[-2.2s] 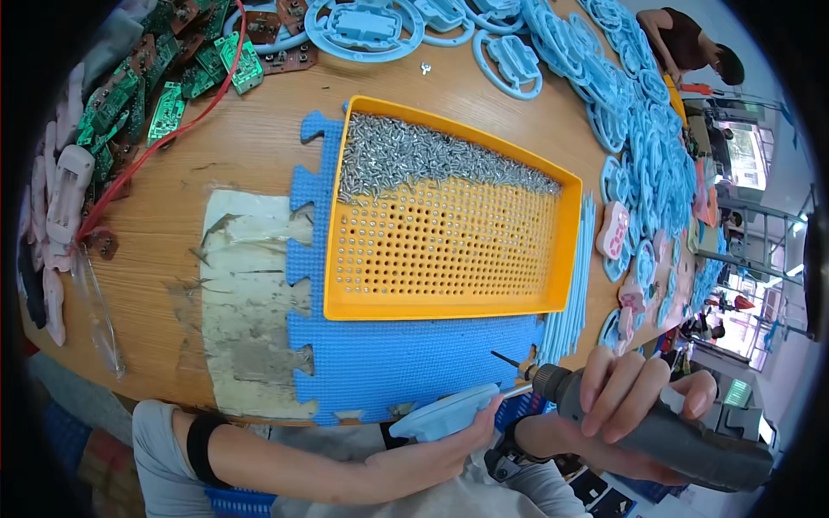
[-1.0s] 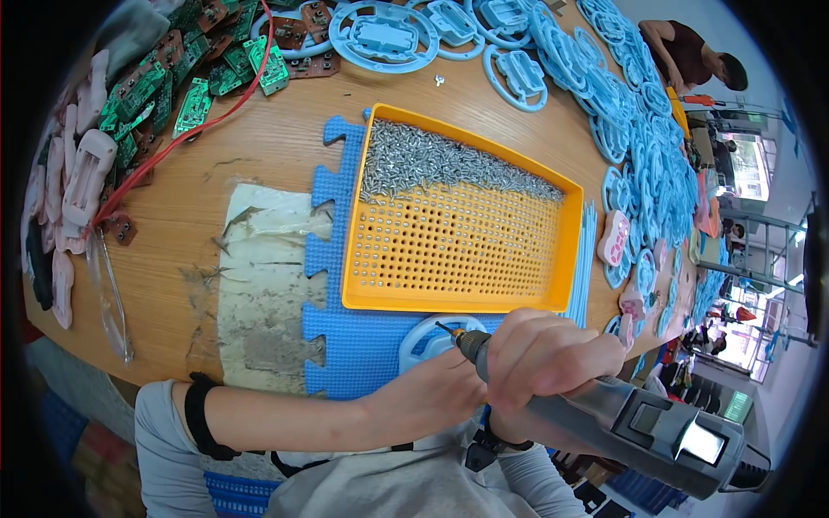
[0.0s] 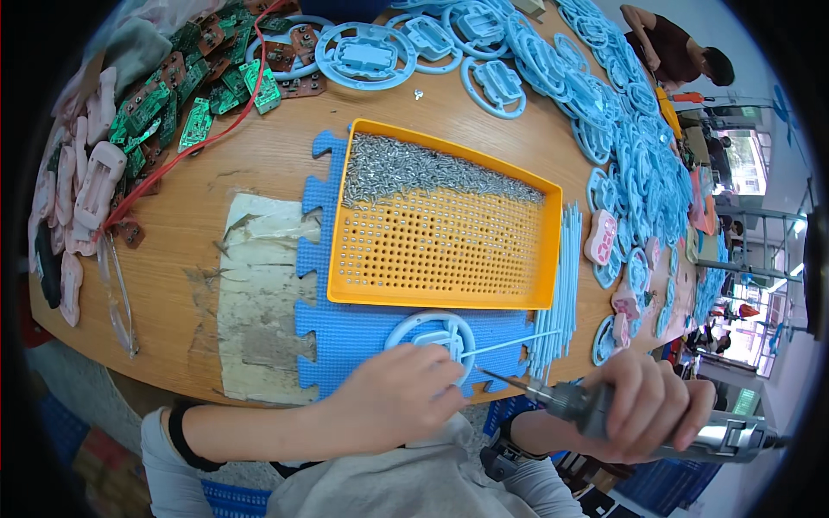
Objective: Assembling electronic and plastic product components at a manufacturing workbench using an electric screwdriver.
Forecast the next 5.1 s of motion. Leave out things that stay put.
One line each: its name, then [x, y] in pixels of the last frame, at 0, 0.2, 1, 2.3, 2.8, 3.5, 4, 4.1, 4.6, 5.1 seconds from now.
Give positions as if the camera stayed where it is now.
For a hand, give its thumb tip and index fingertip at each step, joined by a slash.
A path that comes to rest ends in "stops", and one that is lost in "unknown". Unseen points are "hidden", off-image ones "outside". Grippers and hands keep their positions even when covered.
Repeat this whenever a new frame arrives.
gray electric screwdriver: [648, 422] [655, 424] [662, 379] [633, 340] [606, 414] [534, 404] [555, 402] [573, 397] [605, 314] [496, 260]
blue toy steering wheel assembly with antenna: [430, 350] [432, 355] [432, 355] [430, 354] [432, 354] [431, 351] [427, 350] [432, 349] [405, 386] hidden
left hand: [447, 411]/[449, 394] [468, 410]/[471, 375] [386, 466]/[416, 435] [434, 395]/[470, 370] [441, 393]/[468, 370] [448, 394]/[460, 375] [443, 398]/[463, 374] [447, 397]/[470, 371] [425, 438]/[450, 409] [230, 424]/[222, 407]
right hand: [687, 433]/[678, 435] [715, 428]/[700, 439] [704, 429]/[665, 349] [668, 388]/[614, 291] [610, 410]/[604, 394] [557, 394]/[520, 388] [525, 383]/[484, 376] [536, 381]/[491, 371] [625, 329]/[531, 313] [492, 99]/[507, 87]

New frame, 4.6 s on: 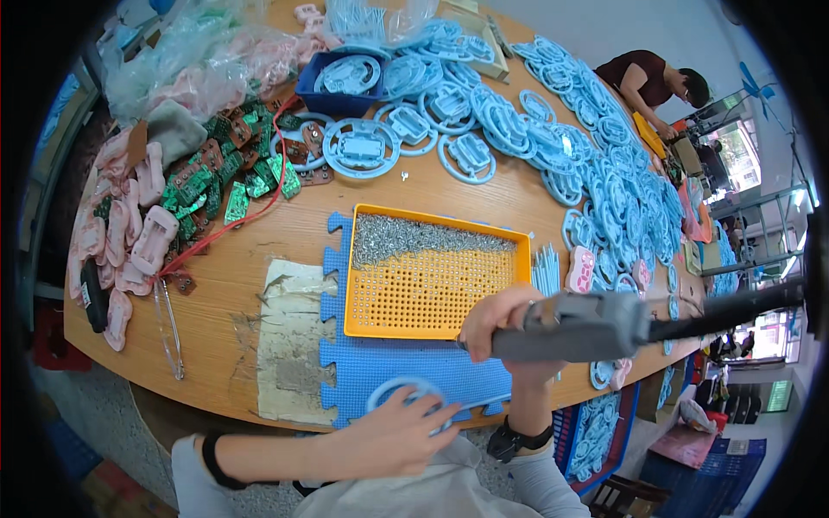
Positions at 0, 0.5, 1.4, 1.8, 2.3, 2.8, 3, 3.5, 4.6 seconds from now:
gray electric screwdriver: [563, 329] [474, 301] stops
blue steering wheel base shell: [466, 155] [471, 154] [527, 357] [419, 374] [408, 378] stops
small brown circuit board: hidden hidden [212, 203] [271, 349] [284, 358] [402, 383] stops
left hand: [428, 455]/[448, 429] [259, 441]/[252, 429] [205, 207]/[203, 177] [264, 346]/[257, 318] [283, 363]/[279, 355] [397, 391]/[407, 384] [394, 393]/[406, 385] [399, 401]/[403, 381] [404, 409]/[403, 379]
right hand: [553, 330]/[485, 330] [464, 167]/[477, 153] [577, 326]/[534, 307] [447, 352]/[442, 350] [442, 366]/[440, 352] [437, 366]/[437, 349] [435, 367]/[434, 351] [434, 366]/[434, 351] [559, 326]/[560, 317]

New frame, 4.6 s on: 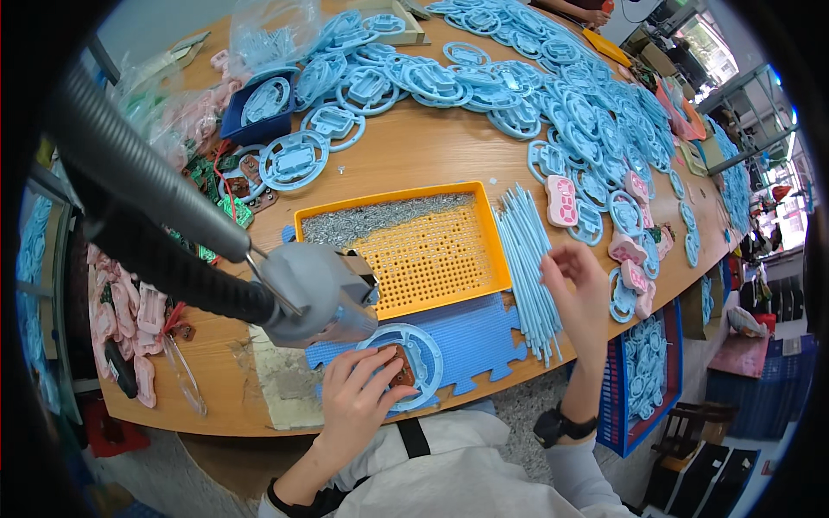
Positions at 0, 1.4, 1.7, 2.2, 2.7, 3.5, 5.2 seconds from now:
gray electric screwdriver: [317, 298] [317, 298] [317, 298] [317, 298] [477, 250] [534, 278] [416, 379]
thin blue plastic rod: [540, 278] [477, 339] [477, 337] [475, 341] [477, 333] stops
right hand: [544, 268]/[544, 257] [465, 350]/[457, 348] [459, 350]/[456, 349] [456, 361]/[452, 340] [378, 298]/[410, 233] [587, 357]/[520, 252] [444, 417]/[446, 395]

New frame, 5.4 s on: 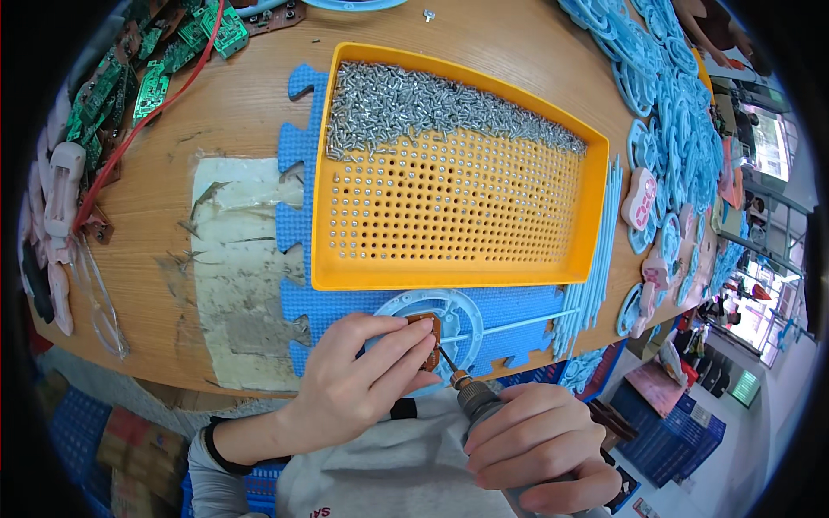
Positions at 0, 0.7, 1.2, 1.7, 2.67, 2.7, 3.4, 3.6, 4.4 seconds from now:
gray electric screwdriver: [518, 460] [592, 467] [689, 357] [683, 367] [521, 481] [520, 481] [529, 475] [651, 462] [688, 350]
blue steering wheel base shell: [427, 342] [446, 340] [440, 340] [439, 340] [445, 337] [444, 337] [442, 337] [444, 338] [435, 341]
small brown circuit board: [421, 341] [443, 340] [438, 338] [437, 338] [440, 333] [439, 333] [439, 334] [440, 335] [431, 336]
left hand: [424, 379]/[432, 342] [447, 376]/[448, 342] [434, 361]/[441, 339] [433, 362]/[440, 340] [437, 363]/[443, 337] [437, 363]/[443, 337] [438, 360]/[444, 333] [438, 363]/[444, 337] [430, 363]/[434, 339]
right hand: [515, 507]/[532, 494] [593, 512]/[596, 502] [674, 446]/[687, 311] [655, 453]/[676, 316] outside outside outside/[521, 517] outside/[666, 465] [665, 437]/[688, 301]

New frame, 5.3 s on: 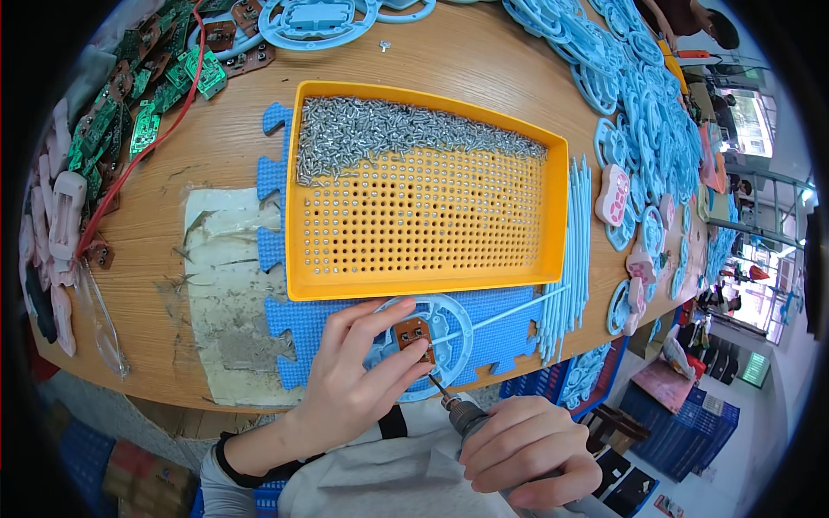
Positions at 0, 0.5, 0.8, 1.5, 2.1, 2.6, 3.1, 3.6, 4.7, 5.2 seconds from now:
gray electric screwdriver: [512, 464] [506, 464] [508, 461] [644, 424] [675, 365] [663, 336] [665, 350] [553, 437] [570, 496] hidden
left hand: [417, 371]/[419, 343] [417, 371]/[419, 346] [418, 371]/[420, 345] [419, 372]/[415, 347] [417, 370]/[412, 347] [414, 371]/[409, 348] [417, 368]/[412, 345] [424, 368]/[414, 344] [426, 365]/[419, 341] [435, 372]/[429, 350]
right hand: [511, 504]/[526, 492] outside/[503, 498] [499, 496]/[500, 479] [666, 492]/[658, 425] [675, 453]/[688, 327] [655, 429]/[655, 289] [666, 440]/[673, 302] [562, 484]/[577, 440] [500, 454]/[481, 427] [609, 512]/[479, 426]

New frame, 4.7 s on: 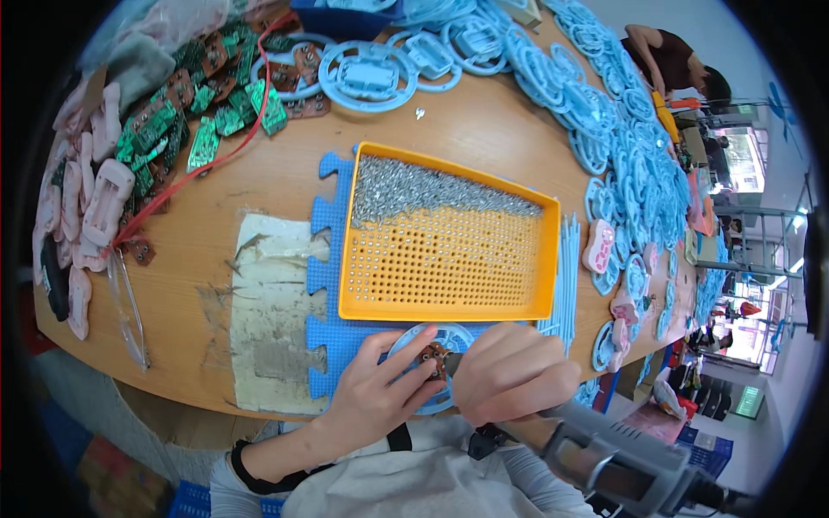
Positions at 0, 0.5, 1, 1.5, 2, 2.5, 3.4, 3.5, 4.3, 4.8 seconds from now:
gray electric screwdriver: [560, 430] [608, 489] [584, 341] [540, 344] stops
blue steering wheel base shell: [431, 369] [438, 378] [401, 373] [405, 363] [408, 366] [408, 366] [416, 379] [415, 376] [408, 379] [403, 380]
small brown circuit board: [433, 363] [436, 372] [398, 369] [401, 359] [405, 359] [405, 359] hidden hidden hidden hidden
thin blue plastic rod: [514, 339] [514, 339] [514, 339] [514, 339] [514, 339] [514, 339] [514, 339] [514, 339] [496, 348] [500, 352]
blue steering wheel cover shell: hidden hidden hidden [575, 113] [519, 333] [432, 411] [414, 374] [413, 371] [406, 374] [402, 375]
left hand: [434, 385]/[431, 363] [440, 393]/[437, 372] [399, 390]/[395, 371] [401, 376]/[395, 357] [439, 423]/[437, 364] [407, 422]/[408, 379] [369, 390]/[370, 340] [368, 388]/[369, 338] [393, 381]/[384, 339] [392, 387]/[386, 337]
right hand: [506, 429]/[491, 411] [595, 489]/[487, 415] [548, 338]/[533, 233] [565, 132]/[566, 114] [544, 345]/[560, 299] [430, 441]/[427, 397] [417, 409]/[409, 360] unknown

